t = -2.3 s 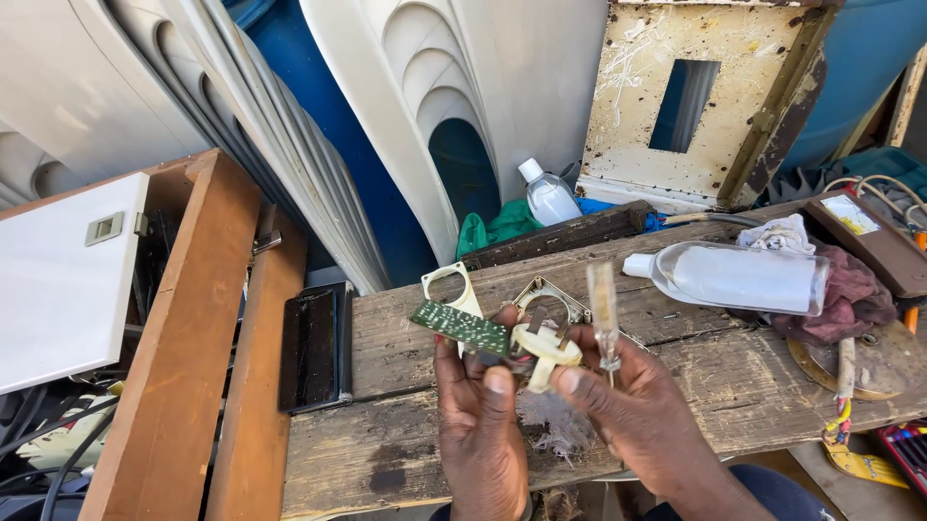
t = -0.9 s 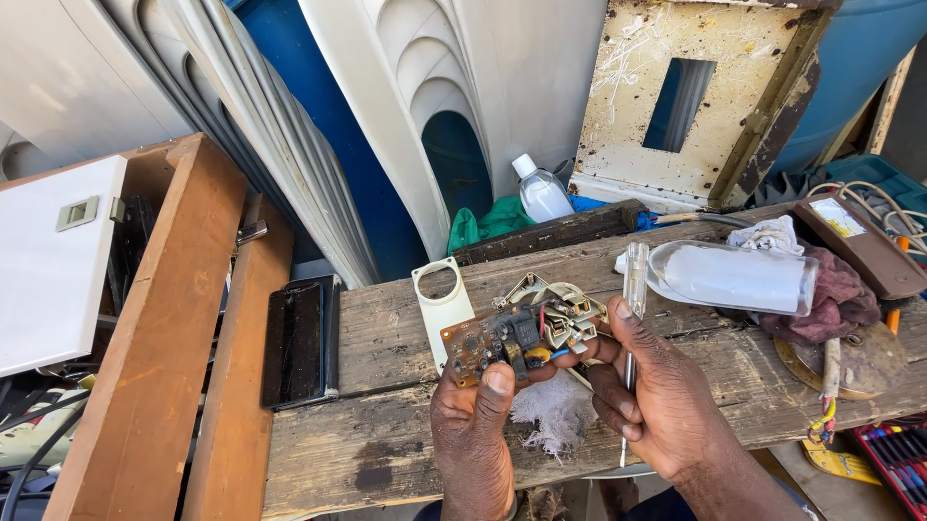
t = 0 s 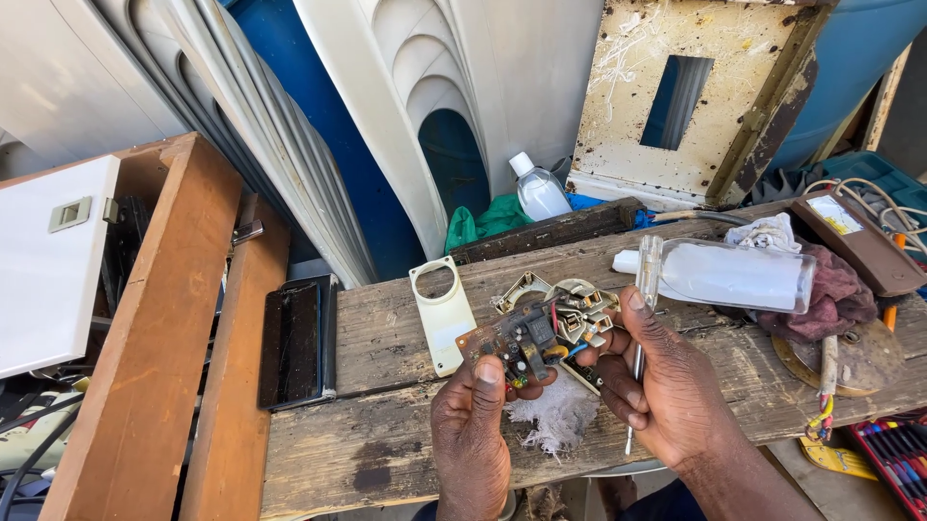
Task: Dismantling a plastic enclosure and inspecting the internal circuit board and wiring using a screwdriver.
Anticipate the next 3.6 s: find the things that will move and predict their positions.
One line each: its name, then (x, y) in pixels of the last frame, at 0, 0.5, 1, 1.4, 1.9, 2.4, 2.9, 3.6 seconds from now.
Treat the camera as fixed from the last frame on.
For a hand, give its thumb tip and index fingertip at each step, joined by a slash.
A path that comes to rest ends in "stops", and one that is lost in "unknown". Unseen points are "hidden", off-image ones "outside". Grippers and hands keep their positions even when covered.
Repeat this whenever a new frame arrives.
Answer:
circuit board with attached round plug: (533, 334) (545, 333) (553, 332) (569, 332) (619, 352) (634, 353) (481, 382) (441, 383)
clear-handled tester screwdriver: (640, 336) (645, 330) (646, 331) (649, 328) (673, 290) (695, 291) (664, 294) (567, 375)
left hand: (491, 363)/(527, 345) (519, 368)/(521, 336) (530, 371)/(534, 342) (556, 378)/(539, 335) (597, 402)/(578, 355) (574, 405)/(585, 368) (423, 360)/(478, 318) (383, 366)/(435, 318)
right hand: (631, 295)/(601, 330) (636, 298)/(623, 327) (637, 301)/(620, 331) (633, 302)/(614, 321) (679, 296)/(616, 278) (697, 294)/(625, 280) (607, 325)/(600, 298) (564, 388)/(575, 386)

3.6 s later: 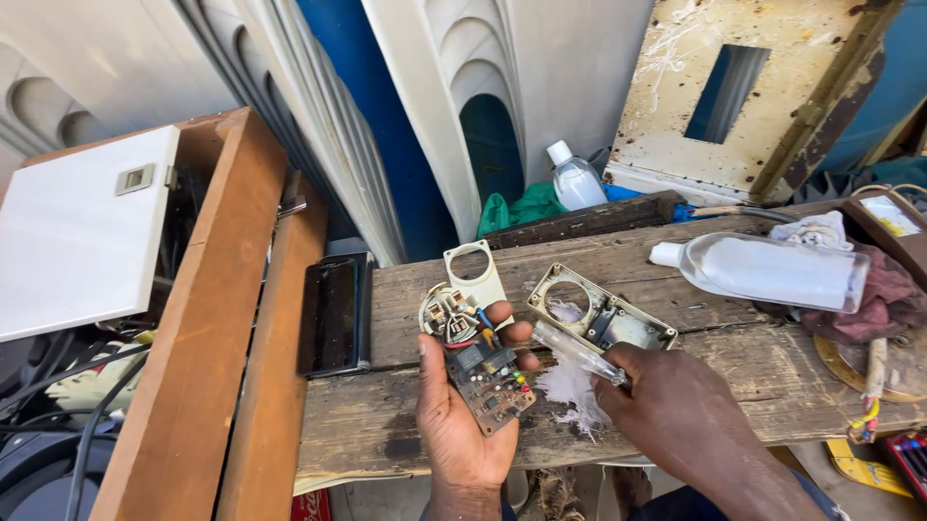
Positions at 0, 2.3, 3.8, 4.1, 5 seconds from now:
circuit board with attached round plug: (477, 363) (498, 363) (421, 347) (417, 371) (455, 364)
clear-handled tester screwdriver: (601, 365) (686, 350) stops
brown brush with black bristles: (895, 234) (832, 193) (486, 416) (593, 368) (560, 369)
left hand: (422, 343)/(472, 300) (419, 351)/(524, 320) (361, 383)/(443, 318) (347, 372)/(413, 318) (390, 362)/(425, 293)
right hand: (596, 378)/(607, 377) (829, 269)/(867, 261) (524, 465)/(505, 400) (617, 400)/(601, 336) (577, 385)/(574, 335)

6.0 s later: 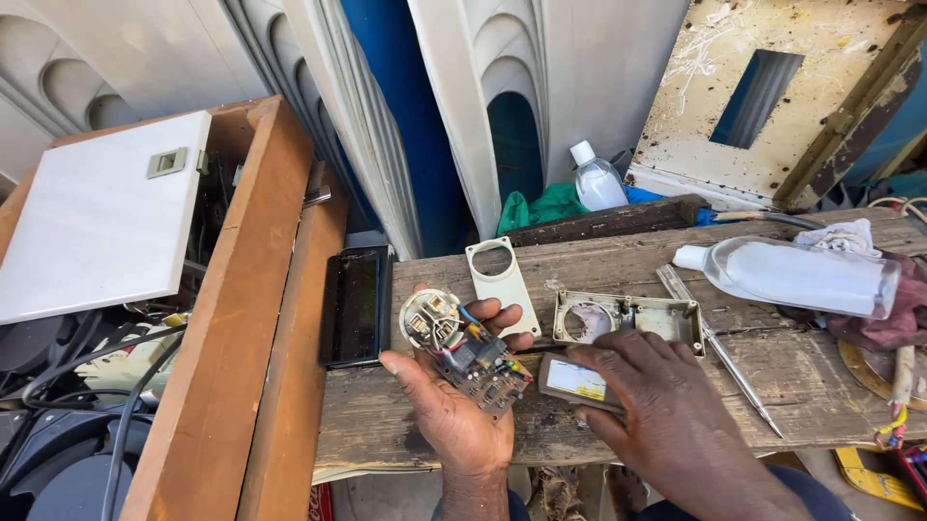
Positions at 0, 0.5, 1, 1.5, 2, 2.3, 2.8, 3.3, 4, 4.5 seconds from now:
circuit board with attached round plug: (466, 355) (474, 348) (467, 356) (478, 355) (477, 357) (482, 351) (482, 339) (485, 333) (474, 338) (487, 340)
brown brush with black bristles: (587, 384) (582, 403) stops
left hand: (388, 360)/(431, 285) (406, 357)/(436, 291) (393, 359)/(479, 307) (401, 361)/(449, 292) (394, 365)/(442, 294) (406, 351)/(494, 304) (405, 359)/(465, 292) (413, 354)/(477, 291) (416, 346)/(472, 298) (426, 348)/(487, 295)
right hand: (579, 413)/(573, 349) (597, 372)/(587, 351) (572, 366)/(560, 320) (573, 374)/(552, 348) (534, 408)/(533, 347) (538, 391)/(543, 350) (547, 378)/(544, 357) (550, 368)/(555, 355) (540, 387)/(546, 372) (518, 402)/(517, 390)

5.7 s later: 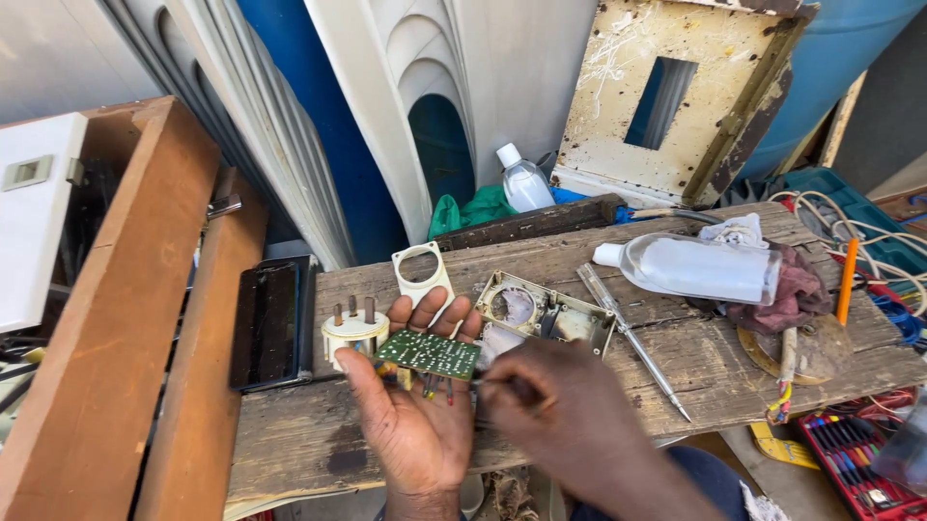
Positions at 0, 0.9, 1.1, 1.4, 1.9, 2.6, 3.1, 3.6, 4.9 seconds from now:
circuit board with attached round plug: (408, 350) (421, 344) (422, 341) (446, 341) (498, 355) (544, 316) (553, 312) (560, 307) (578, 300)
left hand: (342, 357)/(409, 303) (400, 345)/(428, 311) (416, 346)/(433, 305) (458, 356)/(467, 294) (451, 348)/(492, 310) (531, 382)/(524, 349) (525, 380)/(519, 346) (543, 376)/(530, 352) (522, 368)/(510, 333)
right hand: (500, 393)/(500, 392) (643, 311)/(649, 301) (643, 297)/(644, 288) (508, 372)/(498, 363) (513, 370)/(521, 378) (575, 318)/(565, 295) (581, 317)/(570, 293) (584, 315)/(580, 297) (588, 312)/(600, 272)

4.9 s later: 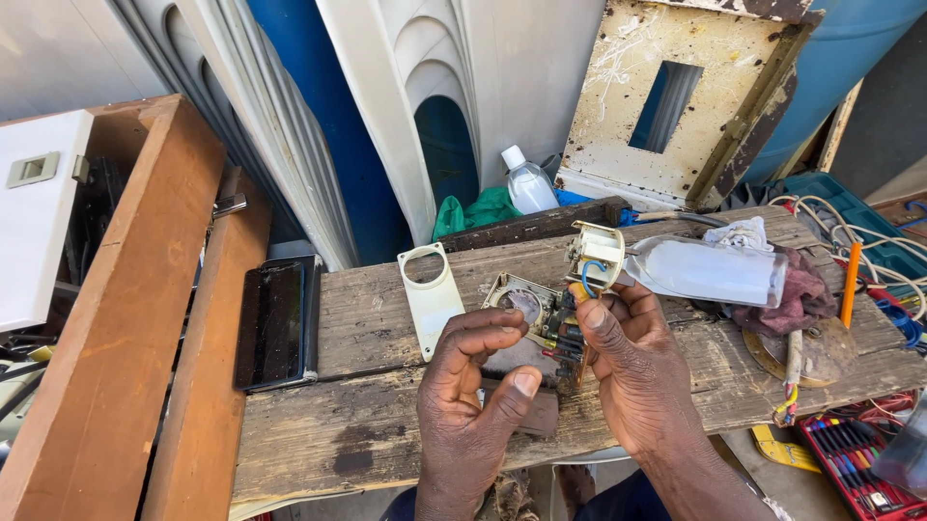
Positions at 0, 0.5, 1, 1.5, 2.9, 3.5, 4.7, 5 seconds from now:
circuit board with attached round plug: (584, 301) (609, 284) (696, 267) (694, 266) (610, 288) (616, 302) (531, 322) (531, 322)
brown brush with black bristles: (527, 411) (516, 413) (456, 371) (409, 374) (373, 404) stops
cream plastic enclosure shell: (533, 316) (533, 316) (533, 316) (533, 316) (557, 306) (539, 325) (497, 347) (496, 346)
left hand: (530, 368)/(518, 333) (549, 446)/(532, 380) (484, 381)/(450, 335) (449, 387)/(390, 330) (554, 343)/(542, 335) (551, 345)/(547, 326) (451, 337)/(488, 298) (454, 335)/(488, 292)
right hand: (594, 313)/(606, 274) (626, 305)/(614, 264) (709, 278)/(707, 249) (704, 278)/(713, 234) (632, 282)/(608, 259) (647, 286)/(597, 284) (508, 359)/(551, 271) (509, 357)/(544, 274)

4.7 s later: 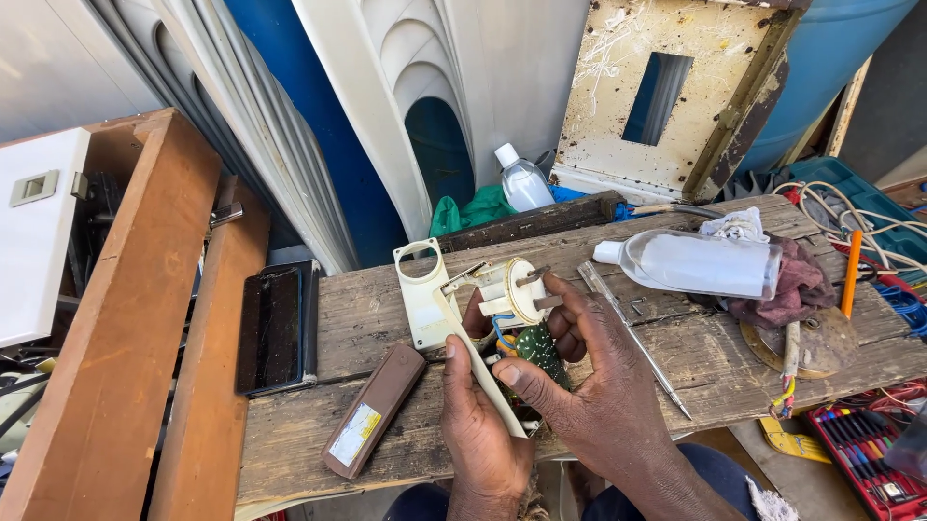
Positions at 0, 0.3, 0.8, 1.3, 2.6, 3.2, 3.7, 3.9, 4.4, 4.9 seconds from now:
circuit board with attached round plug: (527, 327) (527, 327) (518, 322) (511, 324) (512, 325) (548, 338) (524, 371) (526, 363) (498, 344) (483, 328)
cream plastic enclosure shell: (490, 355) (489, 354) (493, 355) (488, 358) (483, 351) (481, 347) (494, 356) (495, 355) (471, 350) (459, 352)
left hand: (448, 344)/(485, 303) (451, 342)/(485, 296) (461, 341)/(474, 292) (456, 339)/(469, 296) (452, 334)/(465, 296) (429, 340)/(467, 296) (451, 339)/(509, 318) (456, 339)/(512, 318) (425, 343)/(465, 303) (430, 343)/(432, 304)
right hand: (504, 365)/(546, 275) (505, 362)/(539, 278) (523, 357)/(539, 278) (536, 371)/(535, 296) (525, 375)/(532, 303) (588, 354)/(542, 331) (570, 383)/(529, 376) (571, 369)/(534, 346) (555, 346)/(540, 331) (514, 389)/(522, 317)

